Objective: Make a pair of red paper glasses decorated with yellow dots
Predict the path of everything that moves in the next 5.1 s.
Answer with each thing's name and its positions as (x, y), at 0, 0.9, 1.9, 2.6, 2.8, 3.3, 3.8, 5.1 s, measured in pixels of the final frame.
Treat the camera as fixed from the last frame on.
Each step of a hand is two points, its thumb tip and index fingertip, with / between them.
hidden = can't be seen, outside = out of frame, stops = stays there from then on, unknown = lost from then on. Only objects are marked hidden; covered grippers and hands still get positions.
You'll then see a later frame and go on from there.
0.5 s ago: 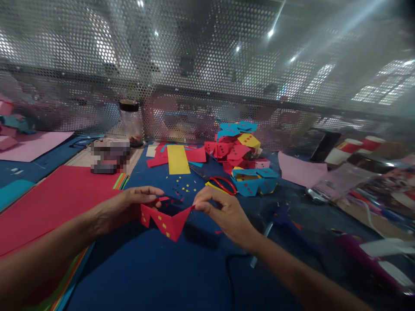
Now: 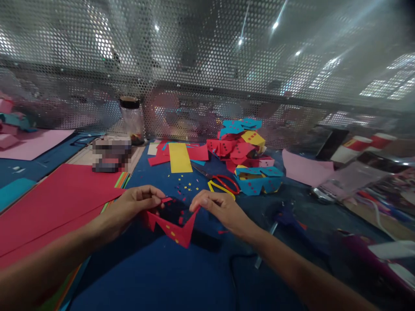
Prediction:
red paper glasses with yellow dots: (167, 225) (184, 273) (176, 288) (175, 288) (174, 288) (173, 286) (173, 288) (179, 281)
left hand: (165, 198)/(164, 198) (180, 212)/(179, 216) (176, 226)/(175, 228) (177, 227)/(174, 227) (180, 226)/(175, 227) (182, 221)/(174, 224) (180, 220)/(177, 227) (181, 218)/(177, 222)
right hand: (197, 197)/(193, 211) (182, 212)/(183, 215) (180, 223)/(179, 224) (182, 224)/(178, 226) (182, 225)/(177, 225) (183, 223)/(177, 223) (180, 221)/(179, 219) (181, 217)/(182, 219)

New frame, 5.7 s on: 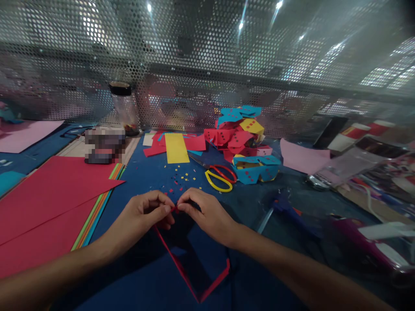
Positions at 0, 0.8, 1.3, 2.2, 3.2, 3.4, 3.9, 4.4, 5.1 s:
red paper glasses with yellow dots: (178, 265) (180, 255) (181, 258) (166, 201) (167, 206) (168, 206) (169, 209) stops
left hand: (178, 206)/(174, 210) (173, 201)/(171, 206) (175, 203)/(173, 207) (143, 178)/(145, 175) (148, 184)/(147, 179) (150, 185)/(149, 181) (153, 188)/(151, 182) stops
right hand: (177, 205)/(179, 208) (180, 199)/(178, 204) (180, 202)/(180, 208) (204, 170)/(198, 174) (191, 185)/(192, 186) (190, 186)/(191, 187) (191, 187)/(187, 186) (192, 185)/(193, 196) (190, 185)/(192, 194)

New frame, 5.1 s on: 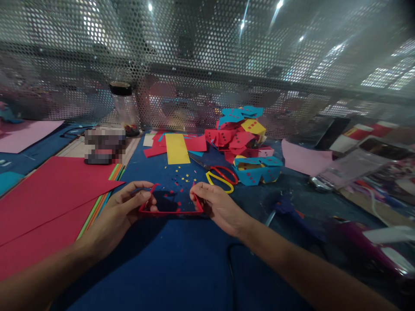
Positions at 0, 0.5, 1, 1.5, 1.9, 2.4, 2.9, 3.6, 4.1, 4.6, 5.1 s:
red paper glasses with yellow dots: (171, 213) (172, 212) (173, 215) (174, 216) (174, 218) (173, 217) (173, 218) (167, 204) stops
left hand: (153, 191)/(152, 186) (154, 193)/(154, 188) (154, 193)/(154, 189) (155, 194)/(155, 189) (155, 194)/(156, 190) (156, 194)/(156, 189) (154, 193)/(155, 189) (146, 186)/(146, 180) (143, 184)/(146, 178) (145, 185)/(149, 175) (146, 184)/(148, 181)
right hand: (191, 186)/(193, 196) (195, 181)/(192, 187) (196, 183)/(196, 189) (195, 186)/(189, 185) (195, 188)/(194, 187) (194, 186)/(193, 193) (194, 186)/(196, 194) (203, 181)/(195, 176) (191, 197)/(189, 198) (195, 194)/(191, 197) (195, 194)/(192, 197)

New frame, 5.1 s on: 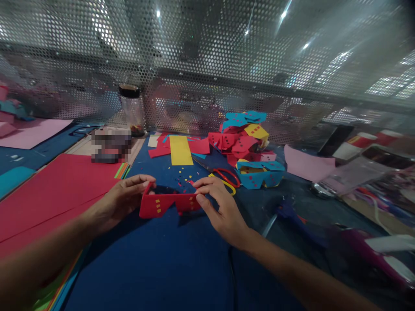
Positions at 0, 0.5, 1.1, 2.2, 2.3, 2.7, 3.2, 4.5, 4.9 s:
red paper glasses with yellow dots: (172, 201) (173, 203) (173, 203) (171, 203) (172, 202) (178, 190) (178, 192) (171, 179) (175, 183)
left hand: (151, 183)/(153, 180) (154, 187)/(151, 193) (154, 185)/(150, 192) (153, 183)/(151, 191) (153, 181)/(154, 183) (149, 176)/(155, 170) (153, 183)/(158, 178) (153, 182)/(152, 172) (156, 184)/(156, 175)
right hand: (199, 195)/(196, 197) (200, 194)/(197, 197) (200, 195)/(196, 197) (199, 195)/(195, 198) (199, 194)/(196, 198) (203, 187)/(200, 191) (202, 188)/(199, 192) (204, 182)/(206, 175) (194, 192)/(195, 197)

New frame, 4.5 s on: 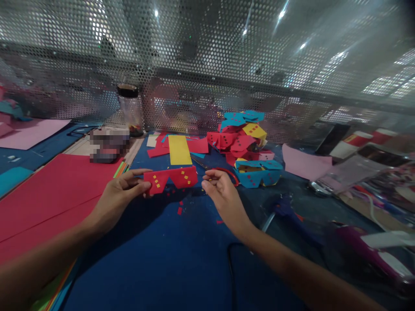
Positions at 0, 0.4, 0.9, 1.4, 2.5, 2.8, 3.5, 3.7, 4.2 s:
red paper glasses with yellow dots: (170, 178) (174, 183) (171, 196) (170, 202) (170, 206) stops
left hand: (152, 182)/(151, 172) (155, 183)/(155, 174) (179, 192)/(175, 191) (185, 197)/(179, 200) (189, 198)/(184, 201) stops
right hand: (203, 181)/(205, 174) (193, 191)/(194, 196) (189, 199)/(190, 203) (190, 196)/(190, 202) (189, 197)/(189, 201) (189, 198)/(189, 203) (189, 199)/(189, 203) (190, 197)/(188, 198) (189, 199)/(188, 197)

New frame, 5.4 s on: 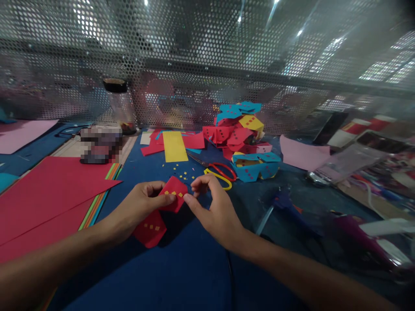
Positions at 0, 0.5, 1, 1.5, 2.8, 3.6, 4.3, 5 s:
red paper glasses with yellow dots: (161, 209) (163, 213) (162, 214) (162, 215) (162, 215) (174, 188) (173, 183) (170, 194)
left hand: (183, 197)/(177, 200) (184, 201)/(181, 198) (184, 202)/(179, 199) (184, 202)/(179, 199) (183, 199)/(180, 197) (159, 176)/(164, 177) (146, 184)/(148, 183) (145, 182)/(144, 181)
right hand: (187, 194)/(191, 189) (182, 200)/(185, 201) (181, 202)/(183, 203) (181, 202)/(181, 205) (180, 198)/(184, 202) (195, 177)/(196, 181) (192, 181)/(192, 180) (187, 193)/(188, 190)

